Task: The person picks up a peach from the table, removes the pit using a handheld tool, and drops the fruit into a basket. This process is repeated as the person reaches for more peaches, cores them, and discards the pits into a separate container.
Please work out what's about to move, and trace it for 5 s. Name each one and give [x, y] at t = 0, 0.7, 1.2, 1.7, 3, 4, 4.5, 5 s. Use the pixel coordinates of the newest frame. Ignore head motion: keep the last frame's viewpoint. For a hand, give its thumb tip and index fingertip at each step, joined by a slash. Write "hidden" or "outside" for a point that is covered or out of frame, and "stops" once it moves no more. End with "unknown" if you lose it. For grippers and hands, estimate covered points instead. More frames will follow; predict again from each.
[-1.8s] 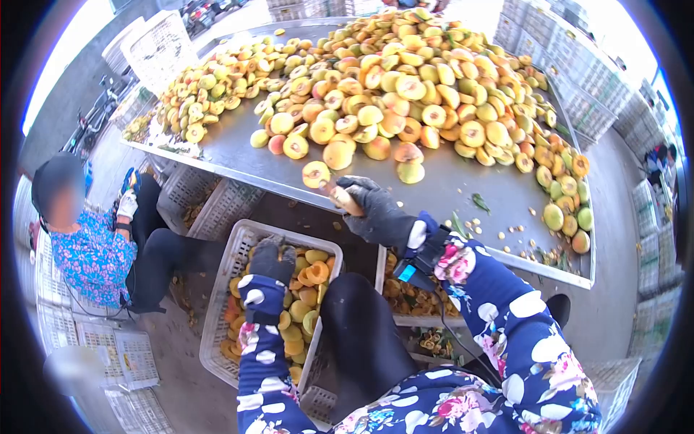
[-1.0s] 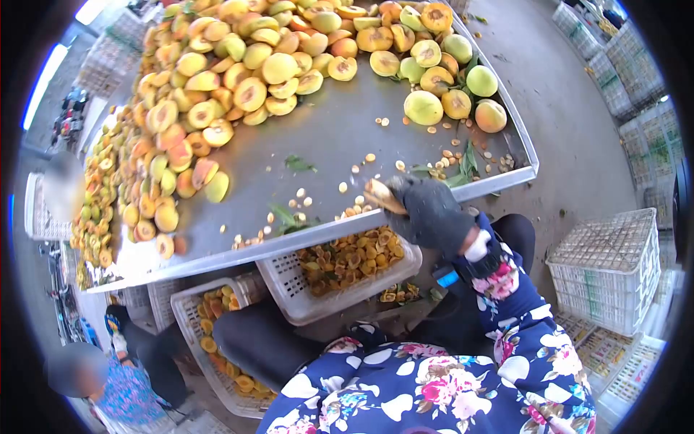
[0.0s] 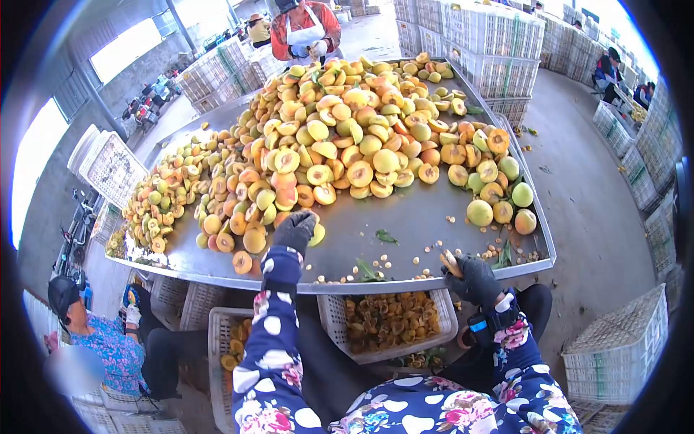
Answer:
wooden-handled pitting knife: [450, 263] [448, 273] [411, 315] [390, 329] [378, 325] [383, 341] stops
red-blushed peach half: [286, 220] [343, 278] [375, 311] [376, 320] [372, 319] [377, 329] stops
yellow-green peach half: [316, 233] [366, 231] stops
left hand: [315, 219]/[318, 215] [317, 260]/[347, 255] [355, 294]/[380, 288] [360, 304]/[383, 296] [357, 306]/[375, 298] [368, 312]/[386, 312] [368, 313]/[386, 317] [372, 313]/[389, 319]
right hand: [450, 276]/[454, 268] [438, 295]/[436, 274] [408, 336]/[409, 320] [399, 350]/[399, 331] [388, 342]/[389, 330] [385, 339]/[385, 357] [381, 358]/[380, 357] [383, 356]/[382, 360]

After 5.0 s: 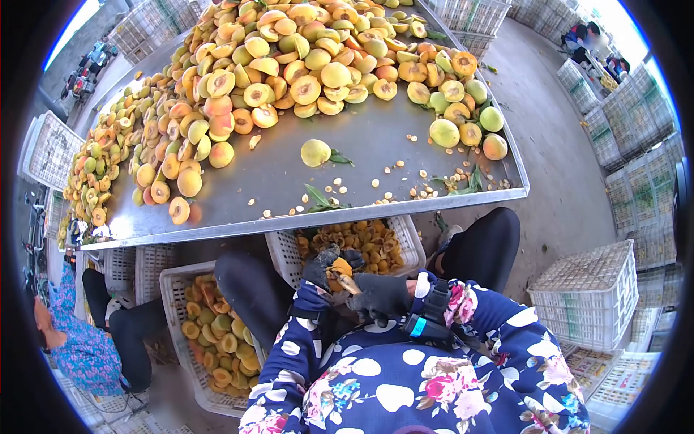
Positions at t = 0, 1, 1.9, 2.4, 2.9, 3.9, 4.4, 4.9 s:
wooden-handled pitting knife: [346, 282] [339, 273] [381, 268] [377, 266] [392, 249] [351, 268] [347, 277] [341, 271]
red-blushed peach half: [338, 271] [332, 260] [260, 286] hidden hidden hidden hidden hidden
yellow-green peach half: [316, 153] [316, 153] [316, 153] [316, 153] [309, 172] [340, 258] [336, 255] [332, 253]
left hand: [330, 249]/[350, 255] [316, 245]/[338, 240] [228, 271]/[248, 257] [292, 172]/[284, 154] [295, 141]/[330, 141] [310, 237]/[338, 224] [314, 233]/[335, 224] [319, 237]/[332, 232]
right hand: [352, 300]/[350, 304] [340, 293]/[341, 291] [383, 284]/[385, 278] [381, 282]/[382, 277] [394, 268]/[387, 260] [358, 299]/[360, 271] [350, 303]/[350, 293] [344, 298]/[341, 294]

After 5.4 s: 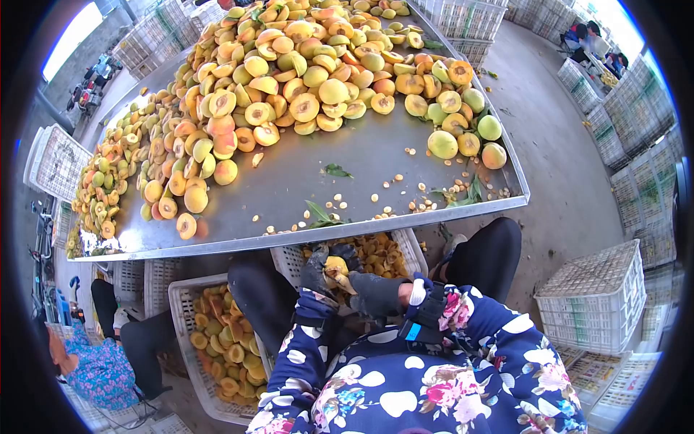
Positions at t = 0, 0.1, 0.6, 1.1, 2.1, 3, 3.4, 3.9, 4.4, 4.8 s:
wooden-handled pitting knife: [344, 282] [343, 279] [342, 283] [342, 288] [351, 284] [366, 261] [367, 263] [367, 265] [368, 267] [351, 270]
yellow-green peach half: [335, 269] [333, 269] [335, 269] [338, 272] [345, 272] [316, 274] hidden hidden hidden hidden
golden peach half: [195, 199] [195, 199] [195, 199] [195, 199] [195, 199] [195, 199] [195, 199] [198, 187] [244, 236] [317, 260]
left hand: [321, 252]/[338, 251] [317, 250]/[337, 248] [321, 250]/[337, 246] [324, 253]/[342, 250] [333, 250]/[353, 249] [290, 257]/[319, 243] [205, 310]/[212, 311] [207, 186]/[192, 182] [215, 217]/[250, 198] [281, 238]/[321, 221]
right hand: [347, 300]/[347, 297] [347, 300]/[349, 296] [344, 299]/[350, 297] [346, 305]/[351, 299] [355, 302]/[361, 299] [365, 280]/[371, 273] [382, 296]/[390, 293] [379, 289]/[386, 292] [373, 287]/[374, 284] [363, 299]/[362, 277]

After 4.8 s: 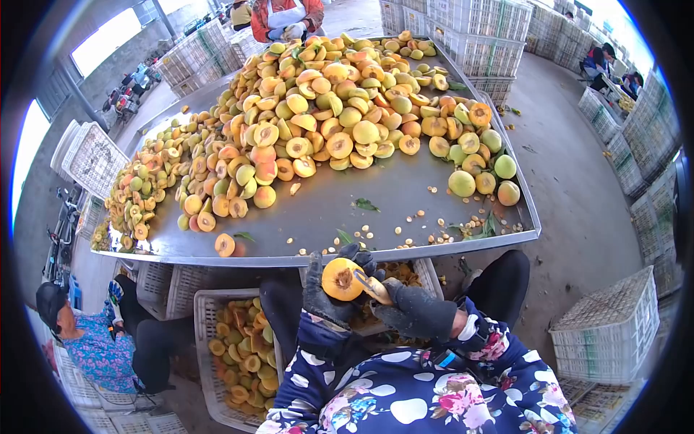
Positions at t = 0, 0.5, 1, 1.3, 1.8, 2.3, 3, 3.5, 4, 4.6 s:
wooden-handled pitting knife: [372, 288] [368, 290] [364, 306] [364, 307] [355, 308] [353, 310] [353, 309] [354, 311] hidden hidden
golden peach half: [343, 279] [350, 286] [350, 296] [351, 298] [348, 297] [351, 299] [351, 295] [349, 295] [260, 321] hidden
left hand: [314, 257]/[350, 246] [339, 265]/[359, 255] [340, 272]/[366, 273] [335, 276]/[357, 269] [333, 279]/[351, 272] [350, 292]/[358, 296] [351, 288]/[347, 279] [339, 281]/[350, 270] [241, 312]/[252, 304] [231, 236]/[222, 231]
right hand: [380, 313]/[380, 294] [379, 313]/[382, 298] [373, 327]/[376, 308] [379, 321]/[378, 310] [360, 331]/[360, 328] [357, 330]/[357, 328] [353, 326]/[358, 332] [358, 331]/[353, 327] [404, 324]/[408, 315] [396, 316]/[405, 317]

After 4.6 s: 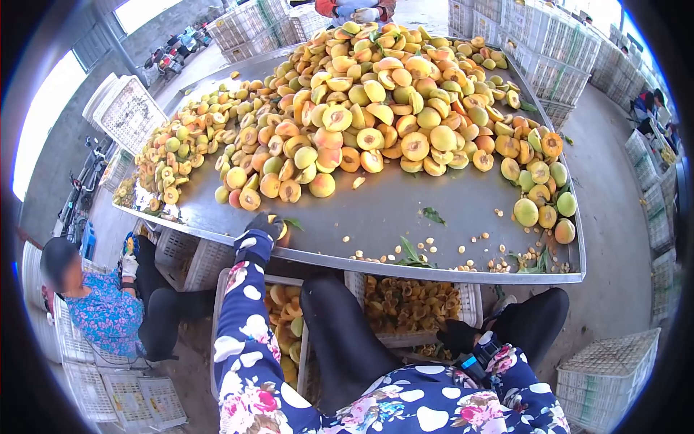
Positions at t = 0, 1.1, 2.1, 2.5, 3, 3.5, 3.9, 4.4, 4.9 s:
wooden-handled pitting knife: hidden [442, 298] [430, 315] [422, 321] [420, 324] [422, 323] [433, 319] hidden hidden
orange peach half: [276, 228] [428, 323] [422, 311] [419, 311] [413, 310] [411, 302] [407, 306] hidden hidden
yellow peach half: [306, 174] [306, 174] [306, 174] [306, 174] [306, 174] [306, 174] [306, 174] [306, 174] [305, 154]
left hand: [276, 220]/[266, 213] [432, 306]/[443, 296] [403, 290]/[431, 282] [408, 290]/[429, 285] [402, 287]/[423, 287] [403, 292]/[416, 276] [405, 293]/[418, 282] [272, 306]/[271, 301] [315, 148]/[300, 141]
right hand: [438, 333]/[445, 335] [440, 320]/[446, 300] [429, 341]/[435, 324] [423, 346]/[432, 325] [418, 347]/[418, 342] [418, 340]/[413, 339] [429, 344]/[422, 334] [443, 339]/[447, 332] [444, 332]/[450, 332]

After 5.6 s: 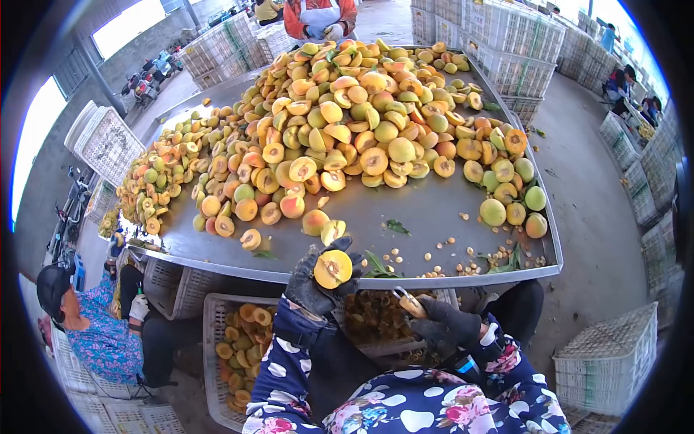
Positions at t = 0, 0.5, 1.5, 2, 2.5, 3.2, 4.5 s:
wooden-handled pitting knife: [410, 304] [404, 313] [403, 312] [399, 306] [429, 311] [414, 328] [391, 322]
yellow peach half: [333, 269] [374, 305] [397, 322] [396, 325] [410, 323] [394, 321] [384, 315]
left hand: [311, 246]/[347, 242] [357, 282]/[385, 275] [398, 308]/[406, 296] [396, 311]/[401, 307] [389, 310]/[407, 294] [375, 298]/[402, 293] [370, 301]/[381, 289]
right hand: [414, 328]/[407, 314] [409, 334]/[409, 315] [408, 334]/[405, 311] [408, 321]/[409, 309] [420, 332]/[419, 320] [415, 353]/[419, 334] [390, 343]/[393, 328]

